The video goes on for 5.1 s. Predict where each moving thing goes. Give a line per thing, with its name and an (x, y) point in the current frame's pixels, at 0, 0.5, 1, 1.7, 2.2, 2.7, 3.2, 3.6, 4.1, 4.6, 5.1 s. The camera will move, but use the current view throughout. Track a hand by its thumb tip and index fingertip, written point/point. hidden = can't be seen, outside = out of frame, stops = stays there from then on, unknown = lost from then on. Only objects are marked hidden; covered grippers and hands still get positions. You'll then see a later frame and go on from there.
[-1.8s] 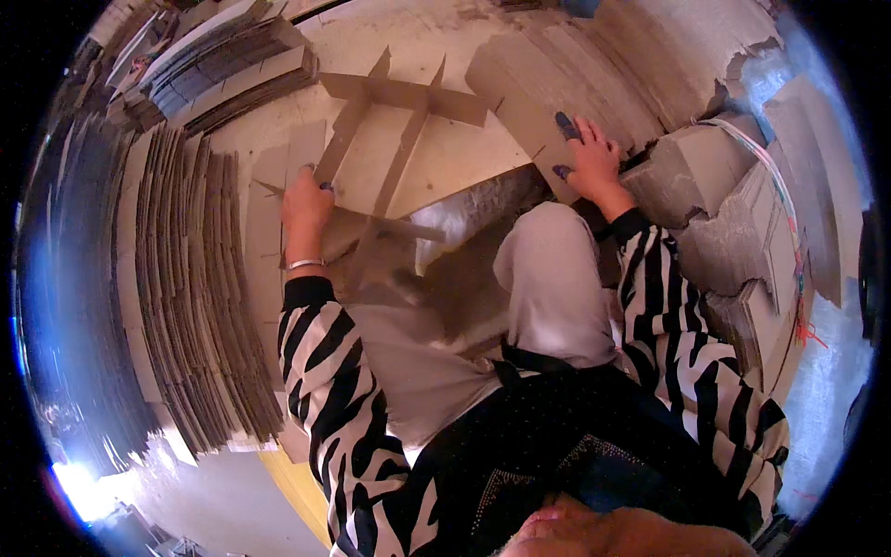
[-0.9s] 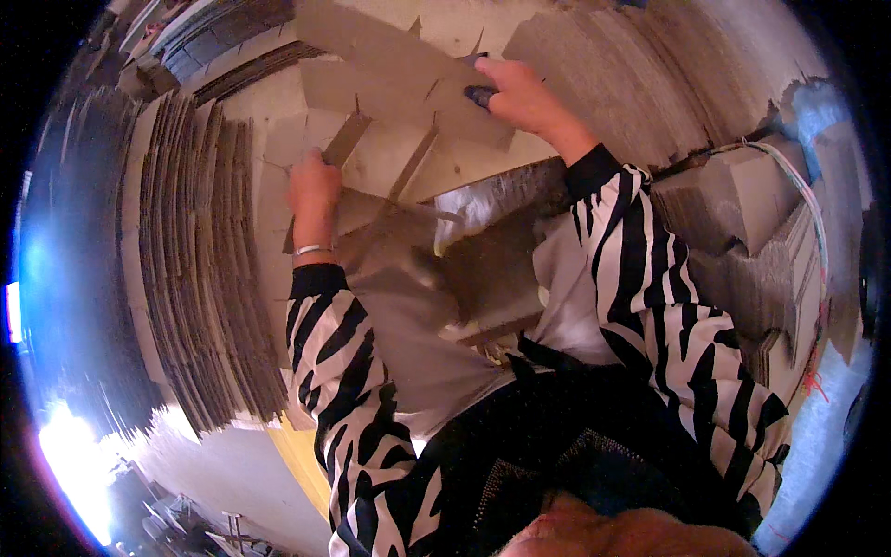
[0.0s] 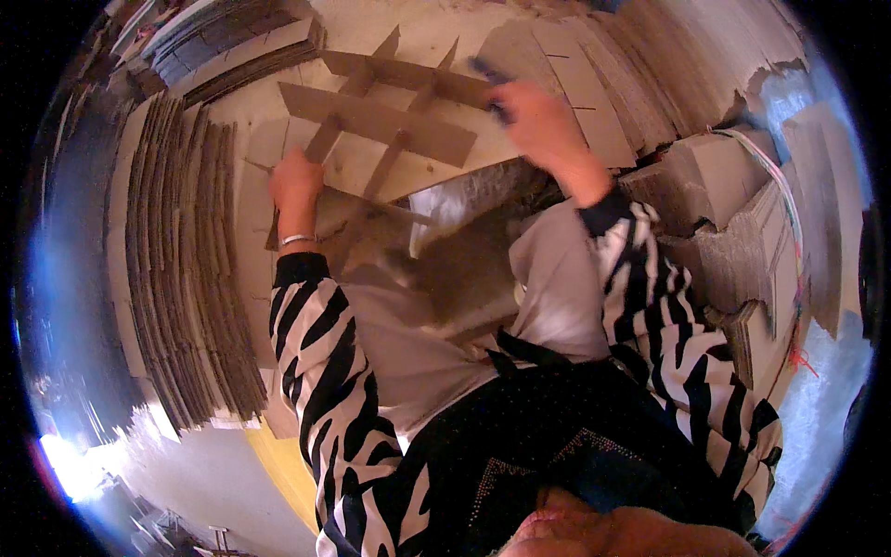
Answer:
cardboard divider grid: (368, 148) (369, 147) (398, 117) (91, 173) (125, 264) (117, 252) stops
short slotted cardboard strip: (582, 91) (582, 91) (582, 91) (582, 91) (583, 98) (554, 45) (400, 106) (356, 118) (350, 125) (353, 132) (359, 123)
long slotted cardboard strip: (303, 212) (303, 212) (303, 212) (303, 212) (303, 212) (308, 166) (359, 186) (377, 185) (387, 178) (405, 177) (387, 192)
long slotted cardboard strip: (253, 223) (253, 223) (253, 223) (253, 223) (253, 223) (253, 223) (253, 223) (253, 223) (253, 223) (253, 223) (274, 204)
left hand: (314, 162)/(307, 157) (307, 156)/(295, 151) (412, 173)/(385, 128) (115, 286)/(85, 234) (158, 300)/(142, 274) (323, 177)/(300, 166) (359, 215)/(352, 204) (360, 182)/(370, 176) (379, 184)/(380, 182) (398, 191)/(405, 176) (292, 229)/(270, 217)
right hand: (516, 115)/(502, 92) (446, 137)/(435, 128) (428, 132)/(418, 126) (608, 136)/(613, 116) (601, 127)/(619, 109) (584, 88)/(588, 69) (467, 143)/(460, 133) (438, 158)/(425, 147) (438, 159)/(425, 150) (449, 164)/(432, 153) (443, 154)/(427, 142)

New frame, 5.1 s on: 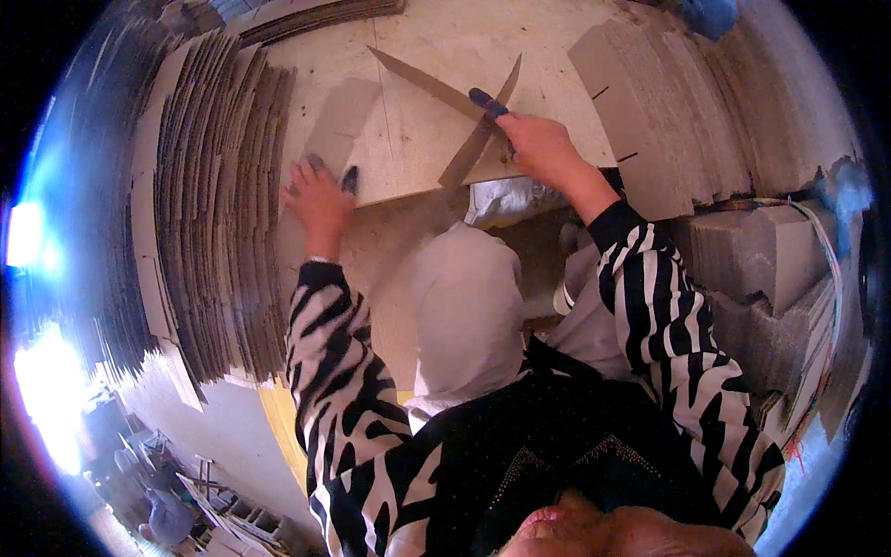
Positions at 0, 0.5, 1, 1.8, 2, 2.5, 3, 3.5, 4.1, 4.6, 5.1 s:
short slotted cardboard strip: (443, 92) (434, 65) (422, 88) (496, 58) (499, 58) (533, 51) stops
long slotted cardboard strip: (458, 170) (451, 184) (463, 163) (488, 163) (475, 161) (470, 188) (470, 188) (470, 188) (497, 151) (512, 146) (516, 153)
long slotted cardboard strip: (329, 160) (365, 161) (387, 148) (410, 144) (391, 143) (408, 131) (402, 139) (391, 130) (426, 111) stops
short slotted cardboard strip: hidden hidden (630, 116) (630, 116) (630, 116) (641, 129) (458, 140) (434, 138) (444, 154) (440, 144) (452, 160)
long slotted cardboard strip: hidden hidden hidden (375, 139) (326, 154) (331, 211) stops
left hand: (342, 189)/(321, 173) (371, 165)/(368, 147) (378, 123)/(386, 125) (349, 175)/(355, 152) (315, 176)/(312, 151) (377, 192)/(360, 174) (389, 160)/(377, 147) (375, 162)/(370, 151) (431, 176)/(428, 160) (450, 186)/(450, 181) (461, 205)/(454, 198)
right hand: (519, 141)/(504, 125) (524, 131)/(509, 114) (504, 139)/(486, 123) (558, 110)/(549, 89) (560, 102)/(556, 82) (677, 165)/(682, 145) (520, 140)/(515, 109) (524, 167)/(508, 146) (524, 182)/(506, 170) (511, 178)/(495, 167) (525, 194)/(509, 180)

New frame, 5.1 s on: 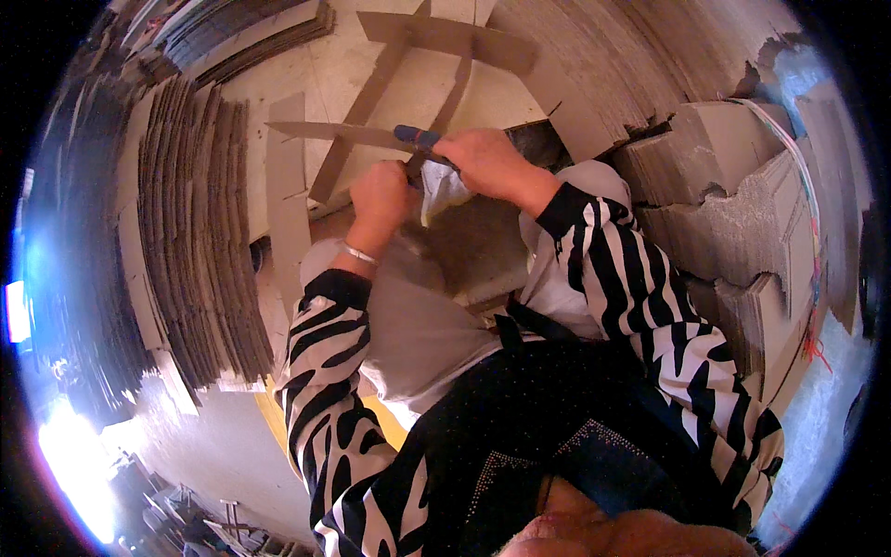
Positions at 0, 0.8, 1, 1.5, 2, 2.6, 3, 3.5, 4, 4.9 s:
short slotted cardboard strip: (447, 38) (447, 38) (447, 38) (444, 39) (427, 50) (470, 48) (500, 49) hidden hidden hidden
long slotted cardboard strip: (437, 125) (431, 117) (429, 118) (431, 112) (407, 126) (404, 132) (400, 137) (399, 132) (373, 152) hidden
long slotted cardboard strip: (359, 111) (362, 104) (356, 108) (357, 99) (350, 99) (342, 112) (337, 116) (334, 115) (308, 137) hidden
short slotted cardboard strip: (362, 135) (370, 135) (371, 133) (364, 141) (365, 167) (364, 167) (352, 162) (359, 160) (322, 172) hidden
short slotted cardboard strip: hidden hidden hidden hidden (545, 78) (461, 33) (388, 66) (374, 75) (372, 106) hidden
short slotted cardboard strip: hidden hidden hidden hidden hidden (413, 54) (394, 20) (394, 20) (404, 61) (410, 30)
left hand: (405, 186)/(398, 182) (340, 153)/(332, 139) (334, 164)/(325, 143) (315, 134)/(305, 119) (333, 129)/(326, 122) (316, 147)/(314, 142) (316, 142)/(315, 136) (316, 138)/(313, 134) (275, 156)/(267, 144) (217, 174)/(197, 133)
right hand: (457, 162)/(440, 152) (465, 168)/(449, 157) (459, 164)/(445, 155) (440, 167)/(428, 159) (586, 118)/(591, 97) (488, 42)/(500, 34) (463, 77)/(456, 56) (456, 113)/(443, 97) (497, 61)/(495, 47) (464, 33)/(451, 30)

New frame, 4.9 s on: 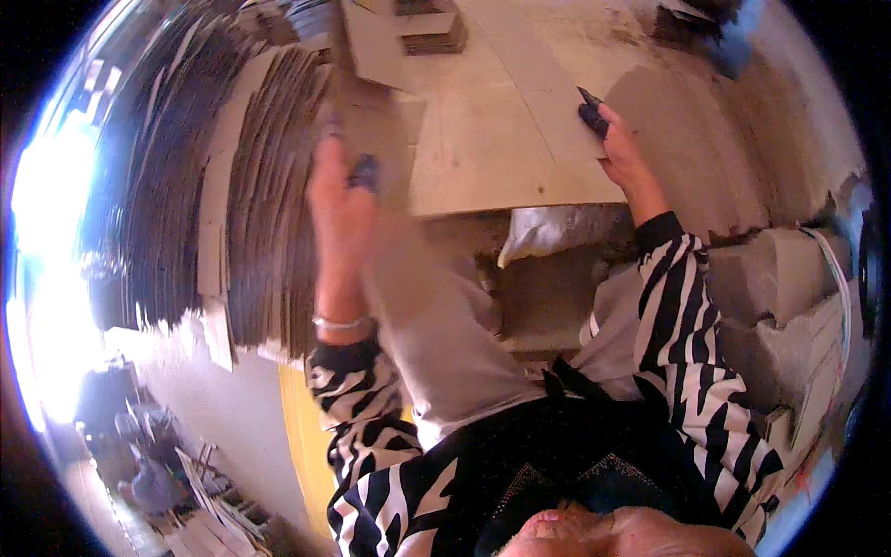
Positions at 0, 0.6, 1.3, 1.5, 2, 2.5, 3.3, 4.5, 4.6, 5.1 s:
short slotted cardboard strip: (546, 91) (534, 128) (469, 128) (437, 135) (471, 132) (579, 112) hidden (581, 102) stops
long slotted cardboard strip: (395, 174) (395, 174) (415, 237) (446, 219) (490, 202) (539, 196) (519, 226) stops
bundle of long cardboard strips: hidden hidden hidden hidden hidden hidden hidden (438, 47) (442, 56) (412, 171)
left hand: (362, 171)/(350, 125) (248, 229)/(238, 189) (426, 249)/(424, 229) (433, 217)/(443, 205) (495, 182)/(500, 178) (517, 235)/(525, 220) (460, 185)/(469, 167) (429, 67)/(439, 58) (433, 70)/(438, 61) (388, 240)/(361, 177)
right hand: (594, 110)/(582, 103) (578, 169)/(572, 151) (542, 177)/(535, 164) (535, 188)/(525, 177) (551, 181)/(540, 165) (615, 129)/(613, 113) outside (523, 190)/(514, 178) (523, 192)/(514, 181) (578, 191)/(554, 186)

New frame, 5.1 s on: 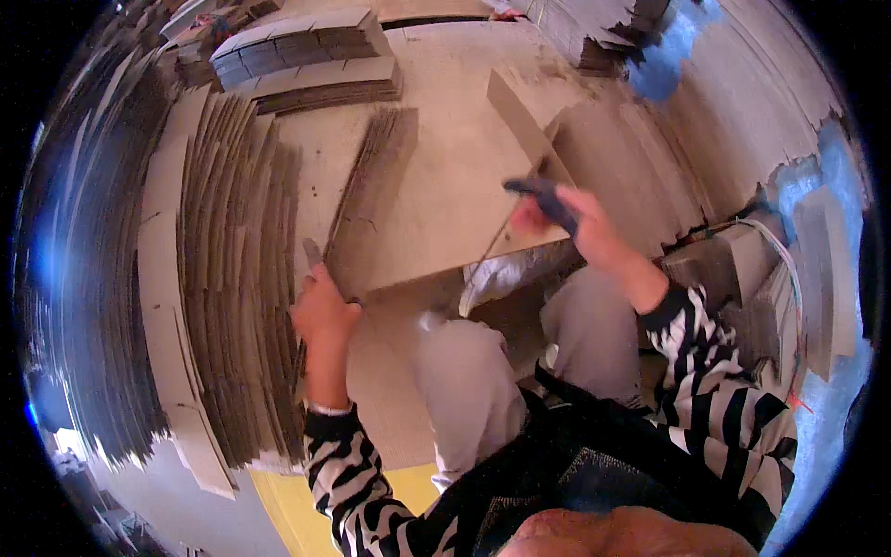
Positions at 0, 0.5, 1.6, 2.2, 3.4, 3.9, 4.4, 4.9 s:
bundle of long cardboard strips: (355, 223) (379, 225) (335, 299) (358, 317) (305, 307) (310, 289) (297, 287) (312, 279)
left hand: (348, 304)/(301, 241) (360, 325)/(319, 264) (343, 355)/(307, 320) (344, 410)/(349, 393) (309, 426)/(303, 408) (365, 401)/(367, 390) (320, 303)/(291, 287) (283, 272)/(270, 270)
right hand: (547, 199)/(518, 202) (464, 92)/(455, 104) (365, 286)/(343, 283) (369, 284)/(362, 281) (379, 246)/(365, 247) (524, 178)/(524, 169) (494, 179)/(494, 162) (346, 261)/(332, 257)

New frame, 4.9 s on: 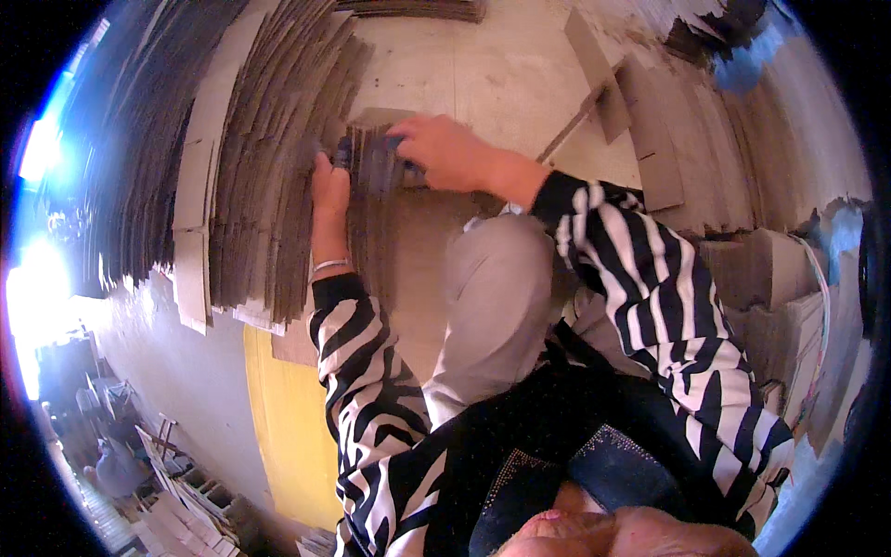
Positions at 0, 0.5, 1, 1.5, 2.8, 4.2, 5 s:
short slotted cardboard strip: (596, 77) (596, 77) (596, 77) (596, 77) (596, 77) (596, 77) (568, 67)
long slotted cardboard strip: (560, 139) (560, 139) (560, 139) (560, 139) (560, 139) (560, 139) (527, 155)
bundle of long cardboard strips: (373, 174) (381, 175) (388, 213) (383, 226) (372, 183) (393, 131) (363, 150)
left hand: (342, 158)/(328, 152) (363, 166)/(346, 151) (371, 234)/(356, 217) (371, 254)/(359, 240) (329, 225)/(302, 232) (368, 192)/(353, 153) (426, 160)/(410, 141)
right hand: (422, 166)/(407, 156) (436, 160)/(420, 158) (442, 168)/(431, 169) (467, 154)/(451, 144) (594, 135)/(583, 128) (587, 150)/(580, 145) (601, 131)/(601, 112)

